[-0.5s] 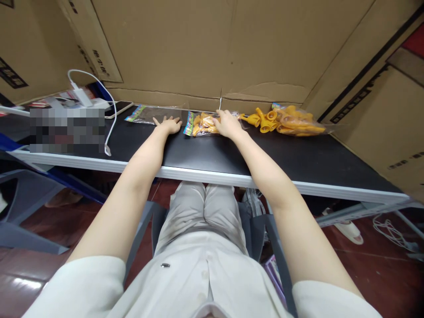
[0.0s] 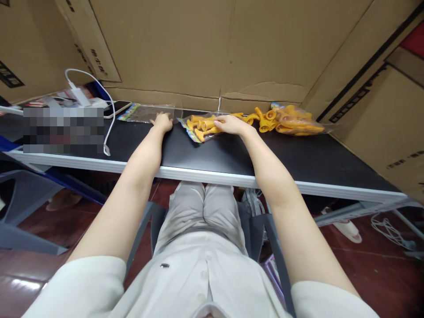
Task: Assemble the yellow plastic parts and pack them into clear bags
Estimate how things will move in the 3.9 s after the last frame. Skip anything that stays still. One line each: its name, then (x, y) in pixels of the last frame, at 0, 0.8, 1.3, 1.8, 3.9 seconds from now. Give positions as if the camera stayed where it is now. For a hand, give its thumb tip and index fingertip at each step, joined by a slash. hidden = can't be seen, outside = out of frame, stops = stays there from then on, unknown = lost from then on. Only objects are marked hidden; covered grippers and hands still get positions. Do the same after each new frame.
clear bag full of yellow parts: (204, 126) (207, 135) (204, 138) (202, 138) (302, 107)
left hand: (172, 121)/(171, 115) (189, 115)/(191, 121) unknown
right hand: (215, 123)/(212, 123) (223, 119)/(223, 120) (222, 121)/(224, 120) (225, 125)/(223, 119) (292, 94)/(299, 92)

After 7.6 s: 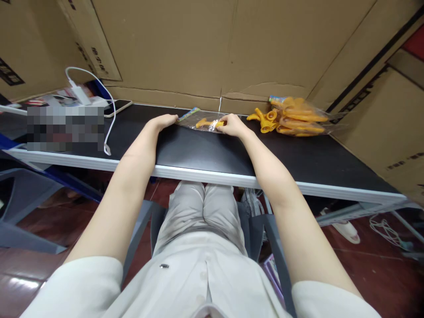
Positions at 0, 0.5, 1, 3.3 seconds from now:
yellow plastic horn: (207, 124) (207, 124) (198, 127) hidden
yellow plastic horn: (264, 124) (264, 124) (264, 124) (225, 121)
left hand: (177, 118)/(176, 122) (187, 121)/(187, 126) (184, 110)/(189, 112) unknown
right hand: (219, 128)/(218, 130) (207, 129)/(213, 129) (205, 134)/(206, 128) (223, 126)/(229, 124)

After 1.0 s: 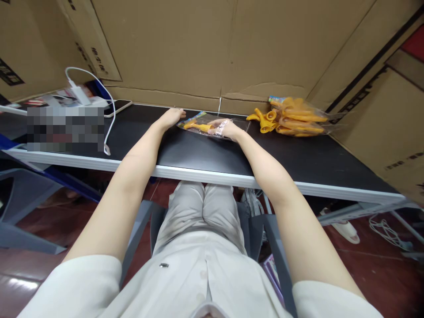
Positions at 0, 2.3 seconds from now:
yellow plastic horn: (264, 124) (225, 121)
right hand: (204, 134)/(206, 128) (223, 126)/(229, 124)

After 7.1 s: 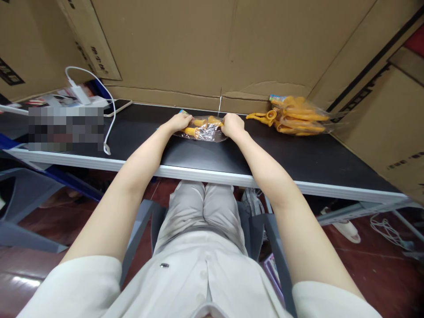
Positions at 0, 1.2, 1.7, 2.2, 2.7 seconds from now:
clear bag with colorful header: (202, 128) (204, 125) (204, 123) (197, 121) (197, 121)
yellow plastic horn: (214, 122) (205, 122) (205, 121) (199, 119) (199, 118)
yellow plastic horn: (266, 117) (266, 117) (269, 116) (261, 113) (243, 122)
left hand: (190, 116)/(192, 121) (188, 111)/(188, 109) (198, 122)/(199, 124) (190, 119)/(192, 122) (189, 121)/(192, 122)
right hand: (226, 126)/(223, 123) (216, 127)/(210, 122) (253, 117)/(253, 107) (263, 119)/(264, 112) (242, 116)/(241, 115)

